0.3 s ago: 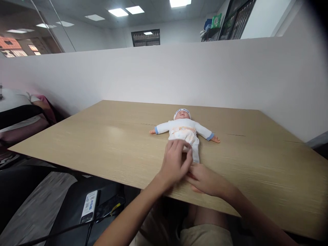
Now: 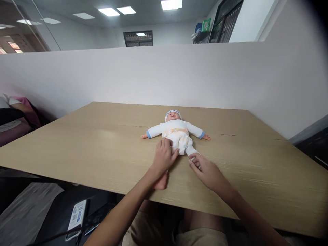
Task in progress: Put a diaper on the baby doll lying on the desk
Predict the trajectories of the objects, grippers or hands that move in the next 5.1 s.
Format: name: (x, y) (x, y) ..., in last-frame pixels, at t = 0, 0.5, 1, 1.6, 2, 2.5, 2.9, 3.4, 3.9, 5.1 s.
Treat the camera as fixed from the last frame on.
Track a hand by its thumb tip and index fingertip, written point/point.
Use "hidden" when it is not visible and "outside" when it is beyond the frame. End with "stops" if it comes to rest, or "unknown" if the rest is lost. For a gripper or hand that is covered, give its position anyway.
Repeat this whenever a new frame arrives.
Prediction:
left hand: (178, 149)/(174, 146) (176, 149)/(172, 150) (171, 145)/(169, 151) (171, 144)/(168, 150) (172, 145)/(165, 144) (173, 153)/(167, 147) (170, 152)/(166, 152) (170, 152)/(169, 147) (173, 149)/(172, 148) (168, 145)/(167, 151)
right hand: (190, 161)/(188, 161) (180, 151)/(184, 155) (182, 151)/(184, 154) (181, 155)/(187, 149) (185, 150)/(192, 146) (185, 149)/(186, 149) (184, 152)/(186, 150) (184, 152)/(186, 151) (183, 150)/(186, 152) (183, 150)/(181, 150)

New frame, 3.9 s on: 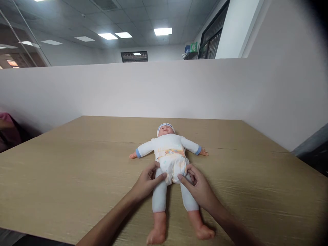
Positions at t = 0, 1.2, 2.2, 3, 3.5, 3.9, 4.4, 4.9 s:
left hand: (166, 173)/(165, 171) (159, 169)/(160, 176) (165, 165)/(170, 161) (169, 177)/(168, 162) (168, 182)/(169, 168) (168, 177)/(170, 171) (169, 181)/(170, 166) (166, 182)/(169, 170)
right hand: (179, 174)/(182, 175) (179, 174)/(176, 173) (178, 169)/(180, 175) (175, 174)/(175, 174) (175, 179)/(179, 176) unknown

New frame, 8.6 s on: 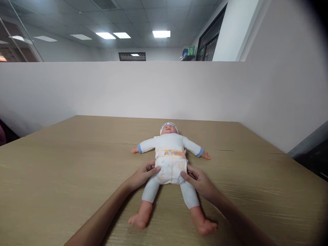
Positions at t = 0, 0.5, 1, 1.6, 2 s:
left hand: (162, 167)/(168, 165) (162, 166)/(167, 162) (165, 173)/(168, 169) (168, 181)/(168, 176) (168, 188)/(167, 170)
right hand: (181, 172)/(174, 166) (182, 170)/(175, 165) (178, 179)/(174, 167) (176, 182)/(174, 172) (175, 187)/(175, 173)

